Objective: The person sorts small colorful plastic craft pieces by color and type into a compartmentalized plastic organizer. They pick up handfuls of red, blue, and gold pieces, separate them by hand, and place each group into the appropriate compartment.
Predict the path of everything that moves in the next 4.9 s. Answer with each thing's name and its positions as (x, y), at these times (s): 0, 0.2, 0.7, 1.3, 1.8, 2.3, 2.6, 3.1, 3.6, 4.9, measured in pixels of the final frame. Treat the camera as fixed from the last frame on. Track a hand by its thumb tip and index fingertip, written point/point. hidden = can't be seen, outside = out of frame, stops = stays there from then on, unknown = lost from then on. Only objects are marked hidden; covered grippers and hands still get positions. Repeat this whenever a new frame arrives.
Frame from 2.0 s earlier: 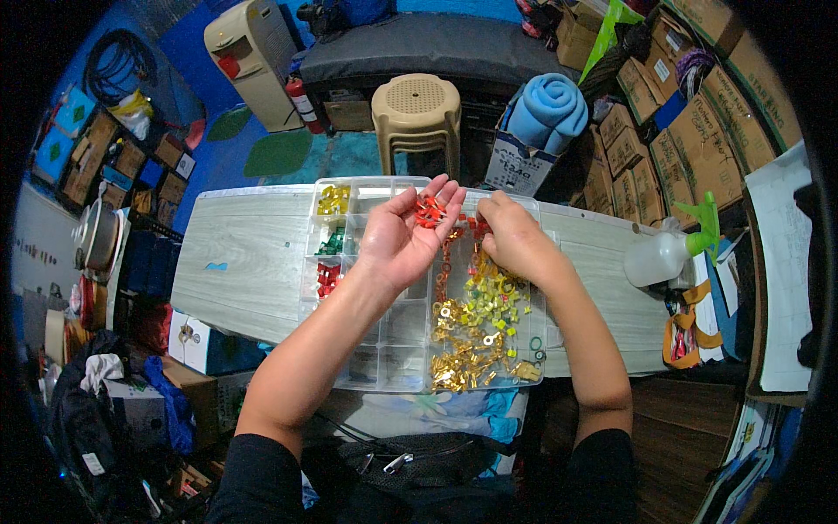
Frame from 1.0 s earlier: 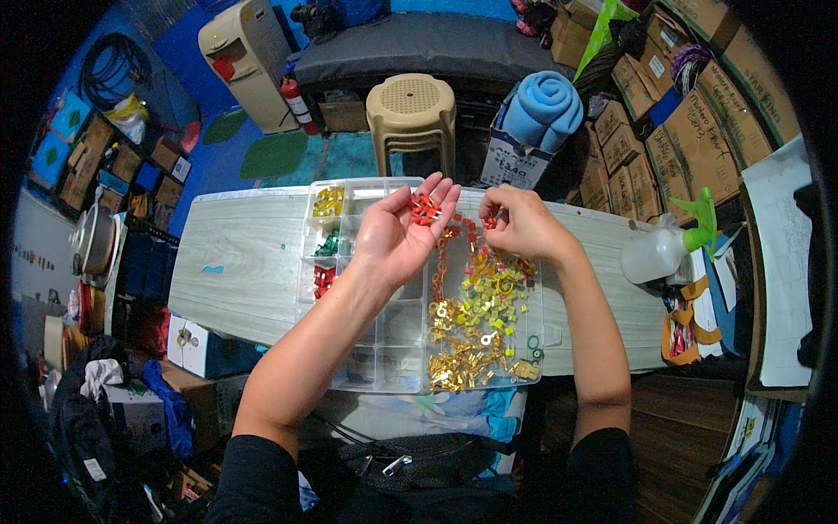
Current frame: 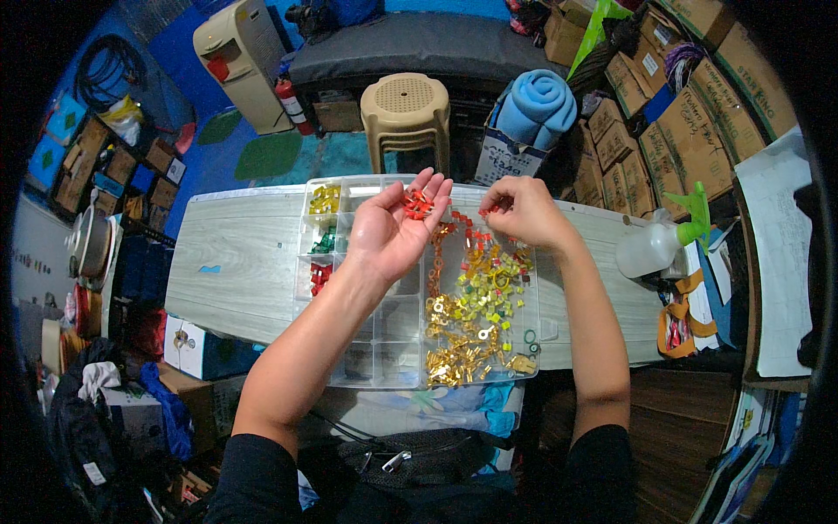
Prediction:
handful of small red plastic pieces: (416, 204) (419, 206) (421, 207) (403, 197) (381, 183) (373, 180) (391, 188) (399, 195) (400, 196) (411, 206)
small red plastic piece: (483, 212) (472, 188) hidden hidden hidden hidden hidden hidden hidden hidden
left hand: (398, 183)/(427, 172) (402, 184)/(430, 173) (403, 184)/(429, 176) (388, 176)/(411, 163) (363, 165)/(386, 149) (355, 163)/(376, 146) (373, 169)/(396, 153) (382, 176)/(409, 162) (383, 175)/(410, 161) (395, 180)/(423, 170)
right hand: (489, 216)/(487, 207) (477, 200)/(474, 190) (446, 196)/(428, 181) (516, 238)/(511, 200) (499, 223)/(495, 200) (484, 228)/(482, 204) (492, 223)/(489, 205) (492, 222)/(495, 211) (492, 223)/(494, 211) (417, 189)/(427, 178)

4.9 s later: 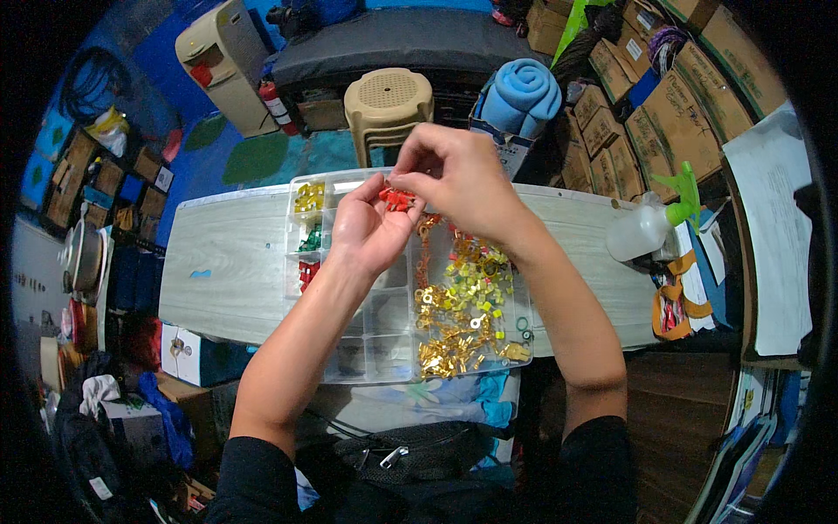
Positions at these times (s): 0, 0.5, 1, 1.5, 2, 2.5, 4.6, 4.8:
handful of small red plastic pieces: (397, 199) (383, 192) (376, 190) (376, 189) (377, 190) (389, 190) (307, 341) (307, 340)
left hand: (379, 175)/(407, 163) (368, 169)/(391, 155) (361, 168)/(384, 152) (360, 167)/(382, 151) (362, 168)/(383, 151) (371, 166)/(394, 153) (283, 319)/(298, 295) (285, 320)/(303, 294)
right hand: (400, 181)/(410, 170) (481, 203)/(474, 187) (474, 218)/(473, 204) (478, 207)/(477, 198) (478, 211)/(483, 201) (486, 194)/(484, 188) (364, 335)/(369, 325) (366, 343)/(371, 334)

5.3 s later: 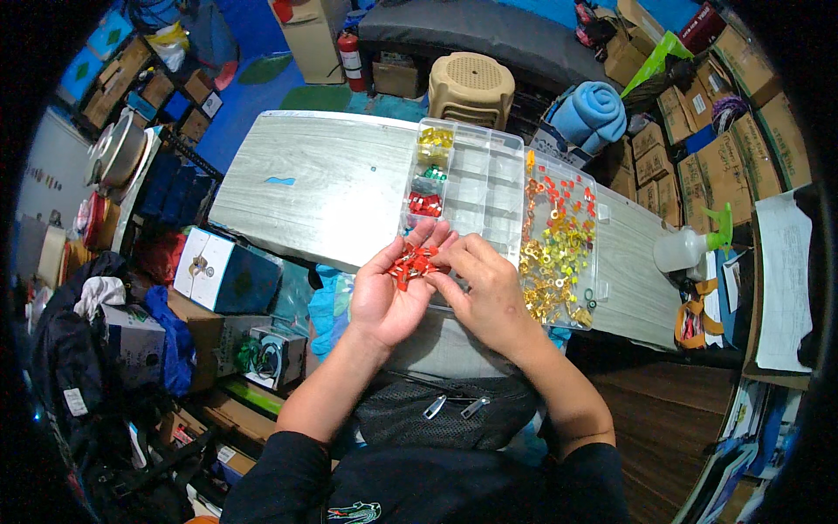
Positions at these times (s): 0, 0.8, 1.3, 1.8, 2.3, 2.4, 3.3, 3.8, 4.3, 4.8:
right hand: (434, 280)/(439, 260) (434, 280)/(440, 260) (451, 285)/(461, 277) (429, 267)/(429, 255) (413, 279)/(420, 249) (412, 278)/(420, 250) (462, 248)/(448, 241) (465, 275)/(453, 261) (471, 261)/(460, 245) (463, 266)/(454, 245)

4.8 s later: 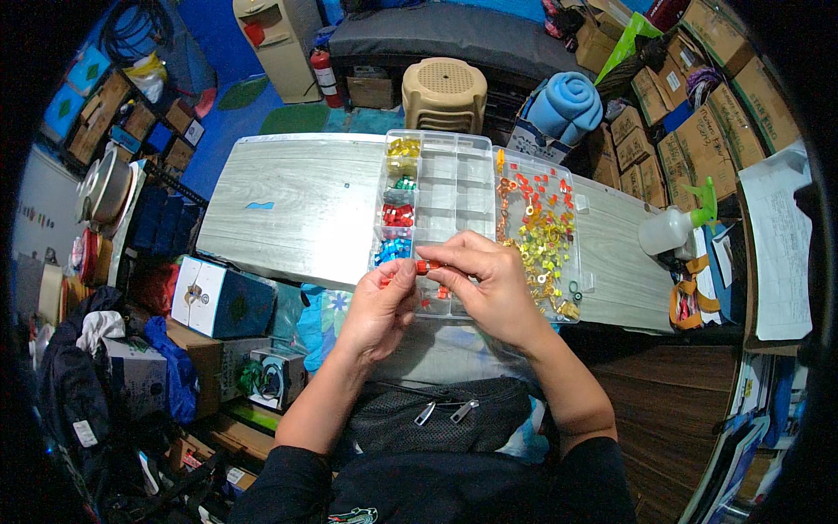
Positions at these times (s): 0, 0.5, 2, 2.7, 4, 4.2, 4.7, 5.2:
handful of small red plastic pieces: (385, 281) (383, 280) (397, 286) (393, 292) (389, 261) (394, 265) (393, 273) (381, 269)
small red plastic piece: (423, 267) (460, 260) (447, 277) (452, 271) hidden hidden hidden hidden
left hand: (409, 260)/(421, 271) (421, 276)/(419, 281) (436, 286)/(432, 279) (432, 301)/(428, 300) (366, 227)/(390, 222) (377, 234)/(416, 216) (379, 239)/(426, 222) (360, 240)/(399, 213)
right hand: (436, 272)/(424, 253) (457, 271)/(447, 251) (456, 276)/(449, 268) (462, 275)/(450, 267) (438, 296)/(438, 290) (434, 284)/(433, 268) (416, 285)/(417, 272) (451, 293)/(453, 287)

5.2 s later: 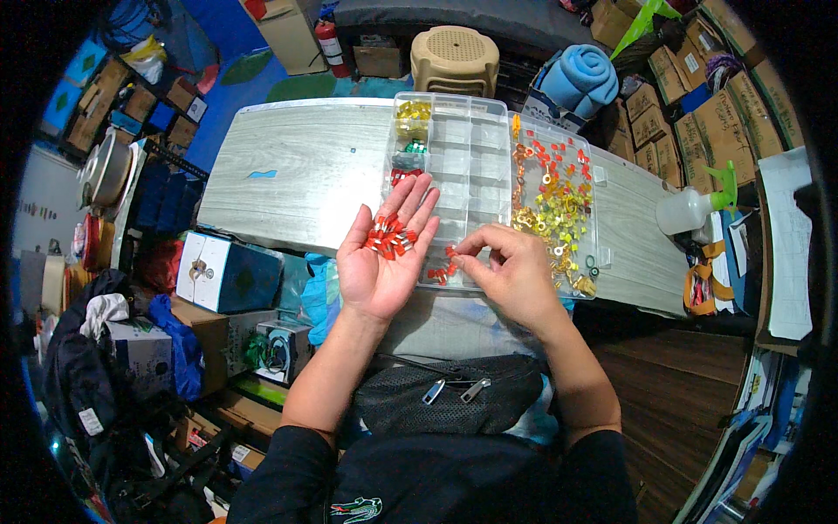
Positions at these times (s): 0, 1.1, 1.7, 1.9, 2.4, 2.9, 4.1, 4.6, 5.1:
handful of small red plastic pieces: (389, 237) (396, 241) (410, 250) (411, 249) (397, 240) (407, 243) (406, 257) (392, 242) (401, 251)
left hand: (367, 206)/(409, 177) (378, 206)/(418, 181) (390, 210)/(432, 202) (393, 215)/(434, 204) (384, 205)/(416, 186) (392, 211)/(428, 195) (382, 206)/(446, 206) (376, 213)/(414, 190) (374, 205)/(436, 202)
right hand: (464, 263)/(465, 257) (452, 261)/(455, 252) (430, 237)/(424, 224) (432, 233)/(427, 222) (452, 260)/(452, 252) (416, 262)/(420, 246) (432, 254)/(422, 236) (454, 252)/(451, 246) (437, 247)/(435, 232)

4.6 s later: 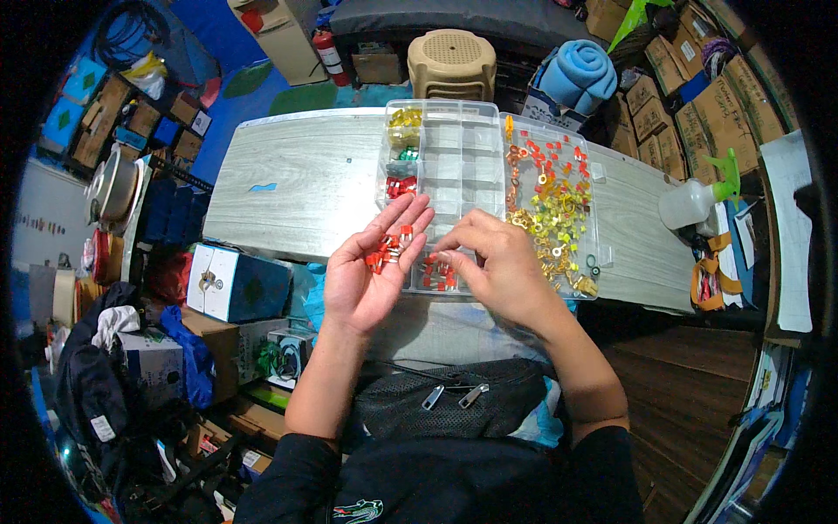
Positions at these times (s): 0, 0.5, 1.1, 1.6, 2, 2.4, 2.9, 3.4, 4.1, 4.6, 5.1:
small red plastic piece: hidden hidden hidden (418, 246) (437, 244) (457, 258) hidden hidden hidden hidden hidden
left hand: (370, 222)/(407, 197) (368, 215)/(428, 208) (359, 210)/(423, 200) (364, 211)/(429, 203) (366, 212)/(433, 205) (355, 213)/(418, 199) (353, 212)/(414, 197) (365, 215)/(427, 204) (364, 215)/(424, 202) (361, 214)/(421, 197) (369, 215)/(427, 199)
right hand: (447, 257)/(445, 251) (430, 253)/(427, 238) (431, 257)/(428, 243) (432, 245)/(422, 234) (449, 243)/(444, 235) (461, 256)/(460, 248) (451, 269)/(449, 262) (424, 260)/(430, 247) (424, 261)/(424, 250) (411, 278)/(408, 253) (404, 271)/(402, 253)

